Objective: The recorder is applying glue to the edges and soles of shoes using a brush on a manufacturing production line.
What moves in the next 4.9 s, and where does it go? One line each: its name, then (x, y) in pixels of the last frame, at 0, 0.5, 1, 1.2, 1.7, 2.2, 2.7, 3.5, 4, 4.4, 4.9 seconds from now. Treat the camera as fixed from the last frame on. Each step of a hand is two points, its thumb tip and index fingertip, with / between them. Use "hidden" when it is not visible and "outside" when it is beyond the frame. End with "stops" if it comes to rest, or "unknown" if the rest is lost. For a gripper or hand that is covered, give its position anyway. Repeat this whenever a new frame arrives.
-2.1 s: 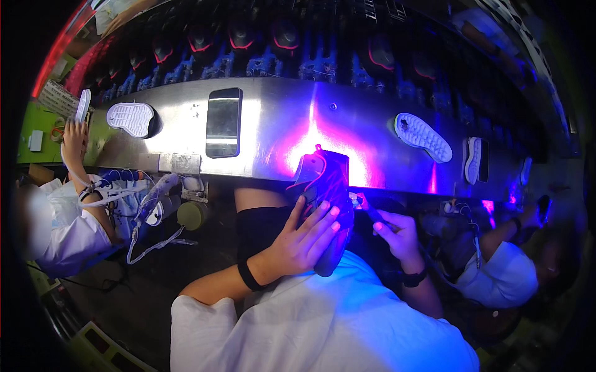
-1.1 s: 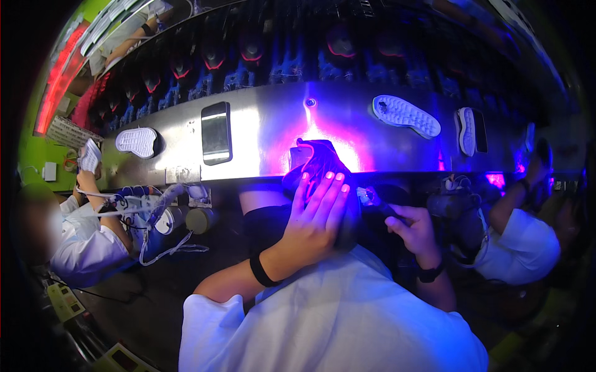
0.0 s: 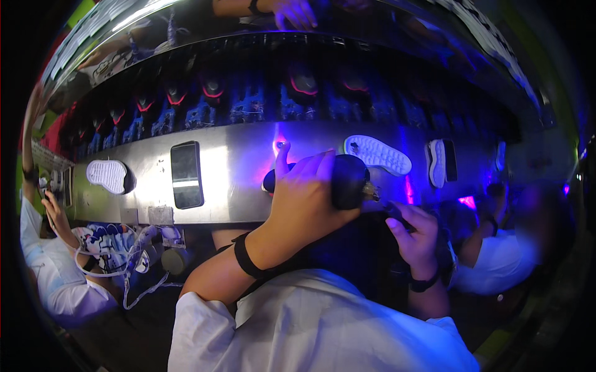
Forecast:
glue brush: (387, 207) (381, 192) (380, 212) (372, 213) (372, 229) (384, 248) (378, 245) (400, 223) (381, 221) (384, 237) (362, 205)
black shoe with red laces: (321, 181) (318, 197) (332, 232) (336, 235) (336, 227) (316, 227) (296, 228) (330, 234) (319, 233) (324, 244) (270, 132)
left hand: (352, 204)/(335, 151) (304, 234)/(303, 170) (340, 274)/(345, 209) (342, 260)/(337, 218) (344, 235)/(340, 204) (325, 229)/(309, 193) (304, 234)/(282, 197) (309, 213)/(334, 217) (292, 220)/(340, 236) (297, 220)/(330, 228) (274, 128)/(257, 104)
right hand: (387, 220)/(391, 201) (381, 208)/(380, 191) (385, 229)/(379, 215) (375, 230)/(373, 215) (381, 243)/(376, 230) (394, 260)/(390, 245) (391, 259)/(389, 238) (409, 239)/(411, 218) (390, 236)/(390, 216) (373, 243)/(374, 224) (367, 224)/(369, 206)

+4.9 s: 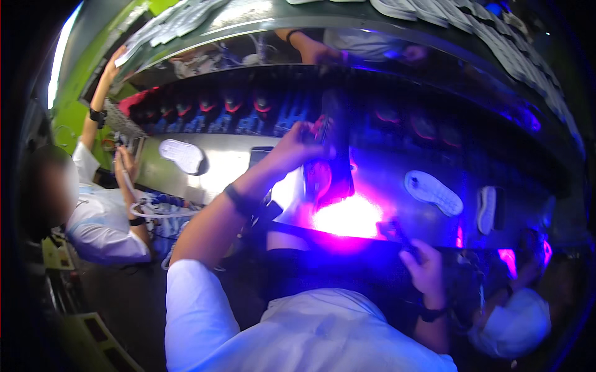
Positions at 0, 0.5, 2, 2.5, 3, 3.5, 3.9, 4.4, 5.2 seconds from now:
glue brush: (400, 238) (439, 232) (444, 229) (455, 251) (443, 239) (393, 232) (392, 242) (396, 237) (403, 270)
black shoe with red laces: (328, 156) hidden hidden (317, 105) stops
black shoe with red laces: (351, 109) (351, 109) (368, 208) (360, 207) (340, 213) (353, 248) (354, 248) (356, 248) (365, 244)
left hand: (332, 153)/(319, 129) (308, 79)/(300, 73) (357, 221)/(372, 195) (372, 225)/(393, 211) (356, 244)/(371, 234) (361, 277)/(359, 250) (351, 272)/(359, 255) (350, 271)/(361, 255) (372, 265)/(381, 241)
right hand: (401, 257)/(407, 241) (432, 254)/(440, 235) (440, 244)/(446, 229) (448, 264)/(456, 248) (437, 255)/(445, 238) (397, 242)/(400, 227) (392, 254)/(395, 239) (396, 250)/(399, 235) (400, 282)/(402, 263)

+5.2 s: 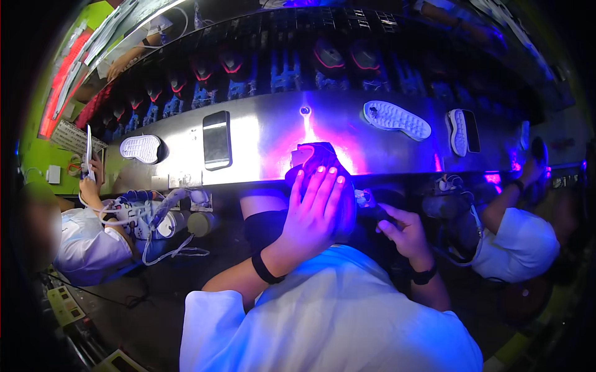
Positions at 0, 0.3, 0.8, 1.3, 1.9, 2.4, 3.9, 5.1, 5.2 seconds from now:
glue brush: (378, 210) (388, 221) (415, 180) (400, 154) (398, 140) (393, 170) (420, 165) (411, 162) (408, 155)
black shoe with red laces: (323, 189) (337, 181) (357, 146) (353, 125) (353, 160) (364, 166) (356, 146) (357, 157) (355, 166)
left hand: (338, 212)/(338, 178) (355, 198)/(353, 160) (377, 166)/(368, 119) (338, 156)/(341, 103) (357, 207)/(357, 140) (362, 166)/(359, 157) (345, 130)/(345, 142) (337, 146)/(373, 161) (339, 138)/(369, 150)
right hand: (379, 225)/(375, 203) (386, 238)/(384, 217) (416, 197)/(420, 174) (397, 167)/(393, 154) (404, 158)/(399, 133) (394, 184)/(391, 168) (430, 180)/(423, 161) (410, 173)/(405, 152) (405, 165)/(402, 146)

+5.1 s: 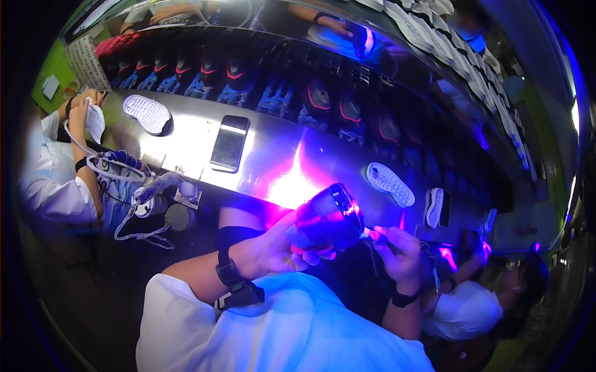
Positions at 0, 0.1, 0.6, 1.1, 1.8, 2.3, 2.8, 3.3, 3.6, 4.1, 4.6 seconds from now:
glue brush: (378, 237) (379, 227) (359, 222) (391, 215) (385, 205) (388, 208) (414, 219) (376, 214) (360, 204) (357, 238) (364, 246)
black shoe with red laces: (326, 221) (321, 229) (309, 141) (309, 109) (310, 74) stops
black shoe with red laces: (319, 95) (319, 95) (319, 95) (319, 95) (333, 120) (342, 136) (347, 198) (347, 214) (330, 214) (328, 213) (343, 219)
left hand: (311, 203)/(341, 228) (316, 198)/(342, 215) (305, 147)/(301, 115) (284, 53)/(276, 36) (293, 66)/(286, 59) (334, 123)/(336, 106) (336, 211)/(359, 194) (336, 245)/(338, 207) (321, 245)/(327, 225) (318, 243)/(331, 227) (331, 243)/(346, 221)
right hand: (373, 245)/(375, 226) (372, 236)/(375, 217) (357, 233)/(360, 215) (385, 230)/(392, 216) (380, 218)/(385, 206) (382, 219)/(387, 209) (403, 229)/(413, 213) (376, 225)/(380, 208) (361, 213)/(363, 198) (356, 249)/(357, 232) (362, 259)/(364, 240)

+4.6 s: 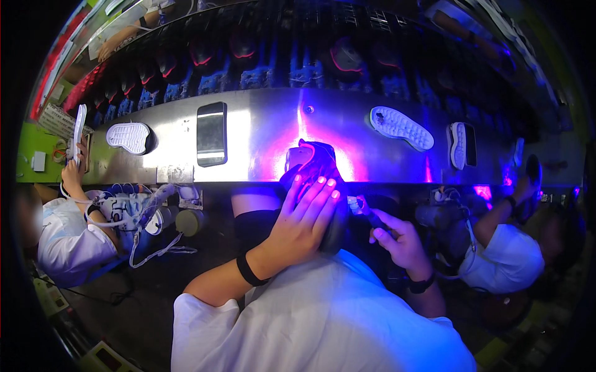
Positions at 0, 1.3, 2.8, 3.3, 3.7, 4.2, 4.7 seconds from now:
glue brush: (372, 217) (416, 159) (394, 195) (407, 202) (419, 200) (416, 161) (403, 164)
black shoe with red laces: (319, 193) (353, 136) (358, 180) (351, 172) (345, 176) (355, 175) (348, 172)
left hand: (327, 224)/(335, 193) (373, 158)/(367, 103) (366, 196)/(362, 168) (361, 179)/(352, 149) (348, 164)/(339, 154) (331, 150)/(352, 163) (325, 157)/(368, 176)
right hand: (373, 232)/(369, 209) (415, 177)/(416, 152) (397, 210)/(395, 188) (413, 215)/(406, 195) (422, 217)/(418, 195) (430, 178)/(422, 153) (406, 174)/(404, 152)

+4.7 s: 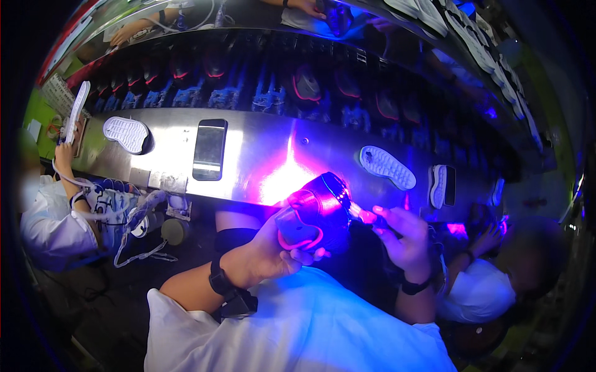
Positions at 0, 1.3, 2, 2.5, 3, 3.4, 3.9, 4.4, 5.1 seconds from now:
glue brush: (372, 219) (401, 199) (398, 209) (394, 202) (411, 190) (418, 205) (364, 191) (364, 229) (370, 228)
black shoe with red laces: (314, 216) (307, 61) stops
black shoe with red laces: (305, 86) hidden hidden (304, 86) (329, 170) (346, 180) (326, 214) (327, 214) (332, 210)
left hand: (292, 198)/(333, 225) (301, 78)/(296, 69) (288, 62)/(281, 54) (329, 83)/(330, 79) (337, 197)/(347, 161) (356, 204)/(367, 161) (332, 246)/(333, 223) (323, 241)/(334, 225) (334, 238)/(346, 214)
right hand: (374, 230)/(375, 207) (395, 214)/(399, 201) (391, 222)/(396, 211) (390, 214)/(394, 203) (402, 204)/(410, 187) (413, 218)/(417, 201) (365, 201)/(366, 184) (364, 240)/(363, 220) (372, 242)/(373, 222)

